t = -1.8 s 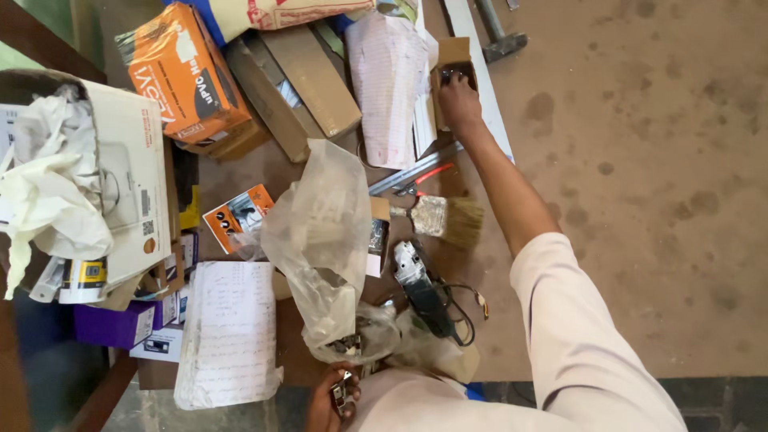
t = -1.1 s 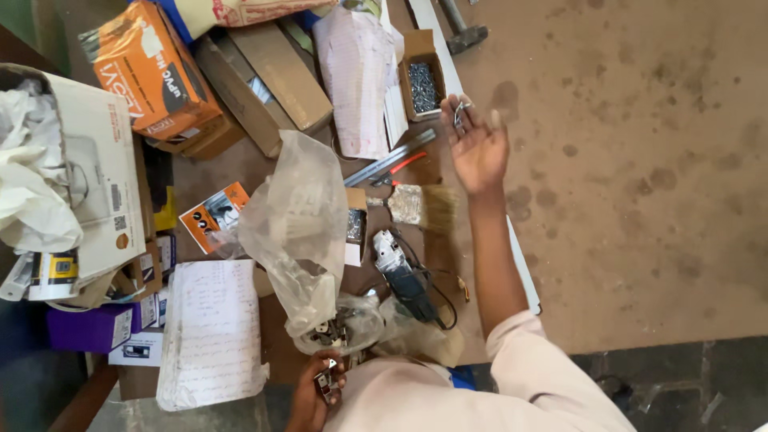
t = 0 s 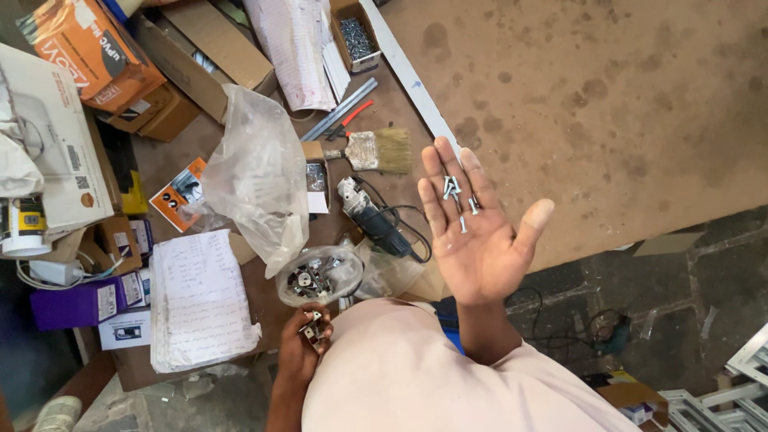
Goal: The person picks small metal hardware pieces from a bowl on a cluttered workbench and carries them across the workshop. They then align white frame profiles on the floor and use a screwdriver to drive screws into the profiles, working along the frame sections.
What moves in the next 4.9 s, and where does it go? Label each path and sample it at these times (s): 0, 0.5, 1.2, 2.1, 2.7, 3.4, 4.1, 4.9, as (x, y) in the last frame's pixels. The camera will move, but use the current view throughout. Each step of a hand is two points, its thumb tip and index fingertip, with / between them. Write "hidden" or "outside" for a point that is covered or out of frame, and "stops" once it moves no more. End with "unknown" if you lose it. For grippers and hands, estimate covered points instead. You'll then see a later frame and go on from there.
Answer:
bunch of metal roller fittings: (313, 329) (308, 335) (308, 333) hidden hidden hidden (348, 298) (369, 294)
handful of silver screws: (457, 198) (444, 225) hidden (370, 268) hidden hidden hidden hidden
purple box: (77, 304) (77, 304) (77, 304) (77, 304) (77, 304) (77, 304) (77, 304) (54, 313)
left hand: (310, 316)/(318, 309) (306, 316)/(313, 324) (302, 311)/(311, 320) (291, 273)/(288, 273) (291, 284)/(294, 288) (332, 283)/(336, 277) (79, 315)/(67, 315) (131, 294)/(96, 289)
right hand: (551, 199)/(462, 152) (511, 189)/(438, 157) (324, 296)/(339, 308) (406, 237)/(353, 249) (383, 185)/(368, 192) (342, 241)/(333, 252) (338, 282)/(336, 292) (361, 275)/(357, 281)

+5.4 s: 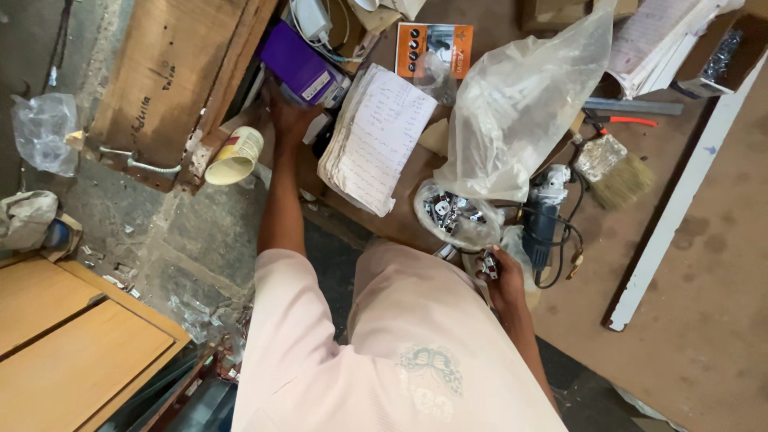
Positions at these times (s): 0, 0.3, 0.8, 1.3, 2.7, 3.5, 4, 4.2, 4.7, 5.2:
bunch of metal roller fittings: (488, 265) (483, 266) (479, 259) (497, 258) (495, 271) (493, 265) (504, 269) (500, 268) (507, 268) (504, 260)
purple box: (298, 65) (283, 88) (284, 102) stops
brown cardboard box with white charger on top: (330, 22) (330, 22) (330, 22) (330, 22) (330, 22) (330, 22) (330, 19) (330, 17) (318, 41) (313, 54)
left hand: (328, 99)/(263, 48) (315, 122)/(259, 82) (322, 150)/(317, 136) (332, 65)/(334, 42) (329, 65)/(322, 61) (395, 63)/(381, 64) (331, 26)/(347, 16) (330, 22)/(347, 15) (322, 54)/(335, 42) (310, 79)/(325, 74)
right hand: (497, 249)/(487, 249) (491, 250)/(482, 251) (487, 241)/(479, 242) (510, 243)/(501, 244) (505, 255)/(497, 259) (502, 247)/(494, 252) (515, 252)/(507, 255) (514, 252)/(504, 254) (520, 250)/(511, 253) (514, 242)/(506, 247)

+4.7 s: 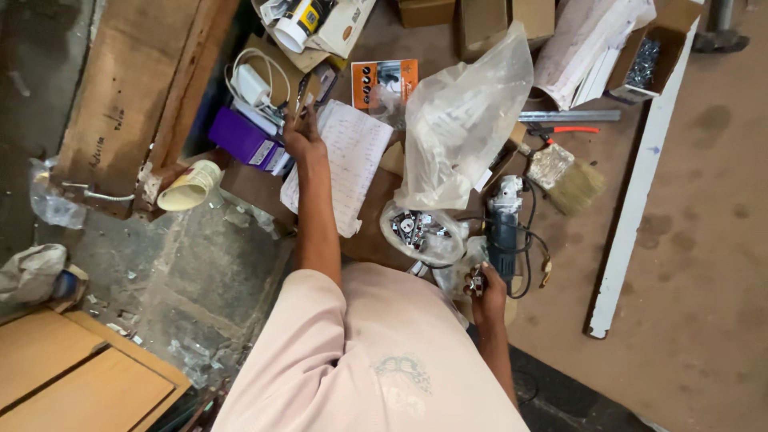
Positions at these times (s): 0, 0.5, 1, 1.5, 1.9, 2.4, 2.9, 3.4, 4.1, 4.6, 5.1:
bunch of metal roller fittings: (475, 282) (470, 274) (474, 274) (481, 289) (491, 280) (493, 290) (494, 280) (498, 281) (494, 281) (485, 283) (498, 308)
brown cardboard box with white charger on top: (271, 86) (268, 98) (269, 104) stops
large translucent plastic bag: (464, 122) (464, 122) (464, 122) (464, 122) (464, 122) (464, 122) (464, 122) (464, 122) (464, 122) (469, 117) (440, 131)
left hand: (274, 97)/(287, 86) (268, 119)/(284, 114) (356, 77)/(339, 65) (337, 66)/(322, 57) (340, 71)/(324, 61) (331, 54)/(313, 45) (339, 56)/(319, 45) (319, 60)/(315, 52) (332, 83)/(312, 62) (449, 177)/(445, 121) (400, 141)/(399, 119)
right hand: (485, 264)/(478, 267) (479, 256)/(472, 261) (482, 259)/(474, 262) (490, 272)/(481, 275) (500, 265)/(491, 269) (504, 276)/(493, 278) (503, 264)/(493, 267) (507, 264)/(499, 267) (505, 262)/(496, 265) (496, 266)/(483, 266) (513, 290)/(500, 291)

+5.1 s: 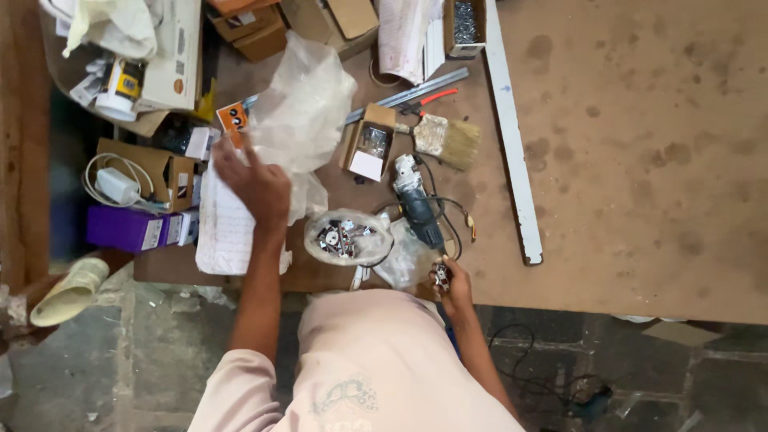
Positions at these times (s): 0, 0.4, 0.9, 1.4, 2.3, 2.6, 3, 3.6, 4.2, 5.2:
bunch of metal roller fittings: (440, 276) (473, 275) (457, 260) (496, 281) (512, 288) (515, 284) (515, 283) (511, 284) hidden outside
handful of silver screws: hidden hidden hidden hidden (478, 46) (486, 64) (492, 48) hidden hidden hidden
folded white paper notebook: (406, 36) outside (328, 2) (335, 50) (335, 50) (335, 50) (335, 50) (335, 50) (335, 50) hidden
left hand: (280, 163)/(267, 144) (403, 52)/(406, 5) (337, 87)/(310, 52) (486, 16)/(489, 5) (492, 20)/(498, 14) (450, 36)/(493, 37) (445, 29)/(495, 15) (436, 39)/(453, 39) (380, 277)/(395, 282) (294, 431)/outside
right hand: (446, 254)/(436, 261) (480, 258)/(469, 262) (468, 245)/(458, 248) (506, 266)/(496, 268) (524, 268)/(513, 272) (529, 265)/(516, 268) (528, 263)/(516, 267) (526, 266)/(512, 268) (390, 328)/(377, 320) (286, 389)/(296, 396)

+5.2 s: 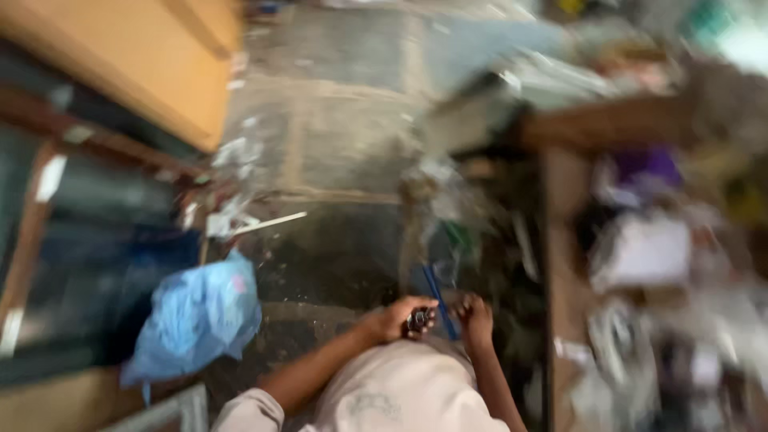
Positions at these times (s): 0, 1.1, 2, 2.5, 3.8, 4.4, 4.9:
wooden cabinet door: hidden outside outside outside (84, 1) (130, 49) (111, 25)
left hand: (433, 301)/(427, 315) (206, 67)/(220, 77) outside outside outside/(130, 4) (194, 28)/(203, 34) (176, 4)/(175, 0)
right hand: (473, 293)/(468, 304) outside/(250, 1) outside outside outside (118, 9)/outside (127, 5)/outside

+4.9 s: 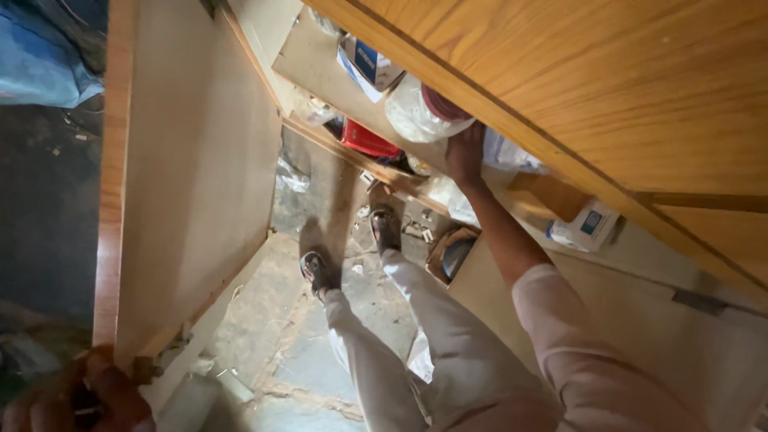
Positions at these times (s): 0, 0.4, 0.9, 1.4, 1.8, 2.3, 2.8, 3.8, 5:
bunch of metal roller fittings: hidden hidden hidden (115, 408) (119, 410) (89, 390) (186, 353) outside outside
handful of silver screws: hidden hidden hidden hidden hidden (460, 162) (467, 230) hidden outside
wooden cabinet door: (186, 180) (192, 181) (197, 184) (196, 190) (195, 192) (192, 168) (224, 161) (318, 139) hidden
wooden cabinet door with keyhole: (630, 342) (630, 342) (630, 342) (630, 342) (630, 342) (630, 342) (630, 342) (522, 343) hidden
left hand: (109, 362)/(101, 372) (101, 373)/(97, 381) (112, 369)/(99, 379) (119, 368)/(113, 380) (119, 372)/(117, 389) (91, 354)/(93, 367) (182, 329)/(191, 336) (78, 431)/(100, 425) outside
right hand: (451, 130)/(460, 105) (438, 141)/(469, 121) (440, 127)/(452, 105) (461, 160)/(456, 140) (457, 156)/(453, 149) (465, 147)/(467, 143) (515, 184)/(472, 191) (621, 315)/(608, 358) outside

